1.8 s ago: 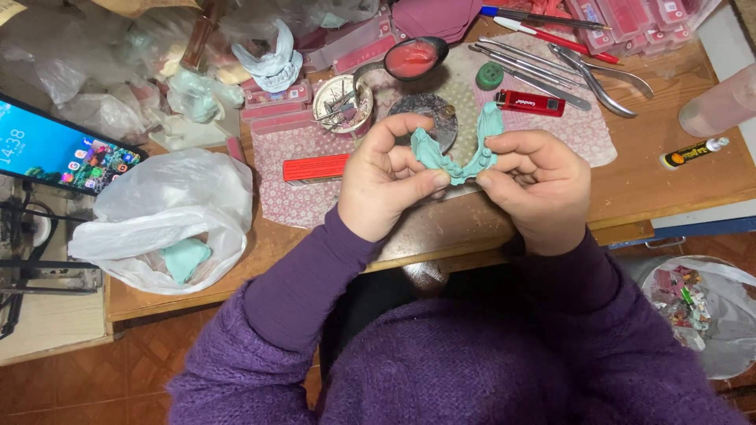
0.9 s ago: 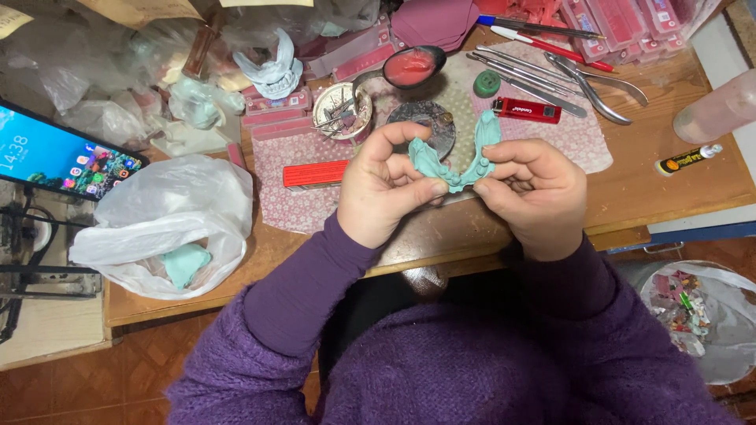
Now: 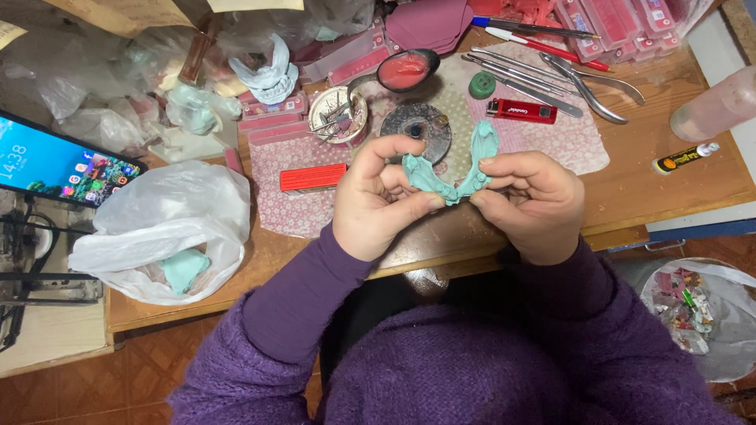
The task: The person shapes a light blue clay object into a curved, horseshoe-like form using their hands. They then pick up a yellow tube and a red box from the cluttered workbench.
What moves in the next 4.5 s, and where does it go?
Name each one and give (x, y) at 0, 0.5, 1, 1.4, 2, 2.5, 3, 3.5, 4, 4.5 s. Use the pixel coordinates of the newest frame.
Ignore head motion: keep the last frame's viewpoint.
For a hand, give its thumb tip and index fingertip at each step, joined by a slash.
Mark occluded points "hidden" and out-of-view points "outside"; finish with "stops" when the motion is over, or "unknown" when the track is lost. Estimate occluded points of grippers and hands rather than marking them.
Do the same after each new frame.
right hand: (471, 199)/(488, 166) (473, 199)/(489, 164) (471, 200)/(487, 164) (469, 199)/(485, 158) (472, 201)/(486, 163) (471, 200)/(486, 163) (470, 199)/(487, 162) (472, 198)/(488, 163) (478, 193)/(495, 159) (479, 194)/(505, 152)

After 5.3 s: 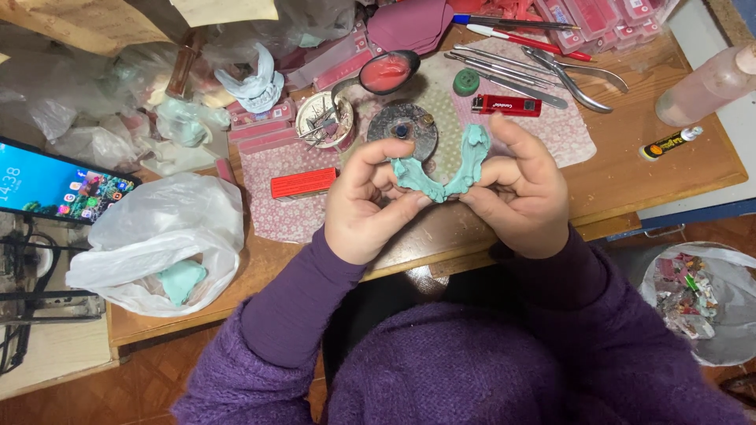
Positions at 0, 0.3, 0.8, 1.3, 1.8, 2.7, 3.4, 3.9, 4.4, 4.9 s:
left hand: (433, 200)/(411, 141) (430, 201)/(410, 144) (427, 204)/(411, 151) (430, 206)/(416, 156) (432, 207)/(415, 158) (428, 205)/(412, 157) (427, 204)/(410, 155) (426, 202)/(407, 150) (427, 190)/(404, 132) (426, 187)/(401, 132)
right hand: (463, 200)/(501, 119) (460, 202)/(493, 124) (462, 204)/(498, 134) (460, 204)/(490, 138) (459, 203)/(488, 139) (457, 203)/(485, 134) (457, 201)/(482, 131) (456, 196)/(481, 124) (460, 189)/(479, 112) (460, 187)/(477, 111)

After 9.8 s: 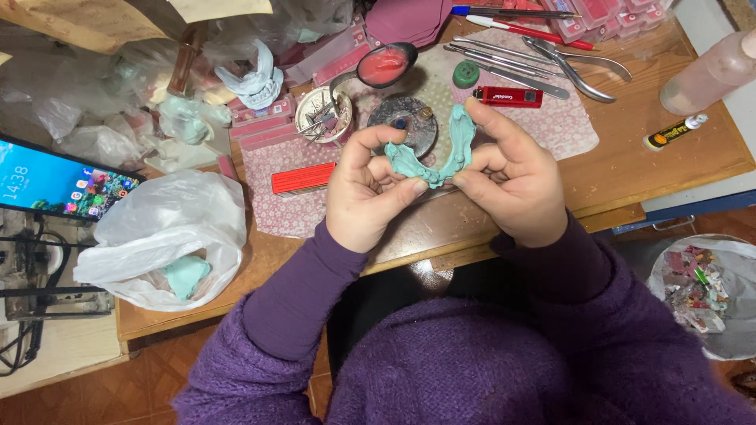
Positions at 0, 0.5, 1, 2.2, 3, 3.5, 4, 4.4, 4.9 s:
light blue horseshoe-shaped dental mold: (436, 177) (436, 177) (435, 177) (434, 176) (441, 184) (444, 188) stops
left hand: (429, 185)/(400, 130) (427, 185)/(399, 130) (429, 184)/(399, 129) (427, 185)/(399, 129) (429, 193)/(400, 120) (431, 201)/(405, 130) (428, 200)/(406, 133) (430, 201)/(411, 138) (430, 200)/(412, 140)
right hand: (457, 183)/(475, 105) (457, 182)/(476, 103) (457, 181)/(475, 101) (456, 180)/(474, 102) (463, 188)/(488, 114) (470, 194)/(523, 109) (469, 201)/(502, 129) (470, 200)/(499, 136) (464, 204)/(505, 129)

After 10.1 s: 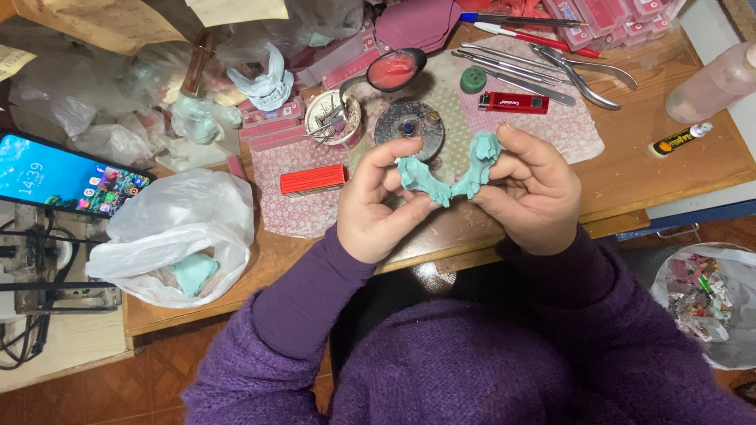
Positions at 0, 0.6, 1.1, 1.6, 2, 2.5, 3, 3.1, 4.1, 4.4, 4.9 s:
light blue horseshoe-shaped dental mold: (449, 192) (446, 208) (413, 253) (348, 309) (335, 311) (327, 303) (318, 298) (314, 298) (294, 301) stops
left hand: (438, 202)/(415, 141) (437, 221)/(412, 148) (410, 271)/(380, 201) (354, 325)/(314, 264) (343, 324)/(304, 277) (334, 312)/(296, 272) (322, 307)/(279, 277) (317, 307)/(272, 278) (297, 311)/(251, 287) stops
right hand: (467, 200)/(504, 129) (464, 219)/(487, 140) (439, 256)/(436, 182) (367, 310)/(343, 242) (349, 314)/(321, 255) (340, 303)/(311, 253) (333, 301)/(308, 254) (330, 302)/(305, 254) (316, 289)/(290, 253) stops

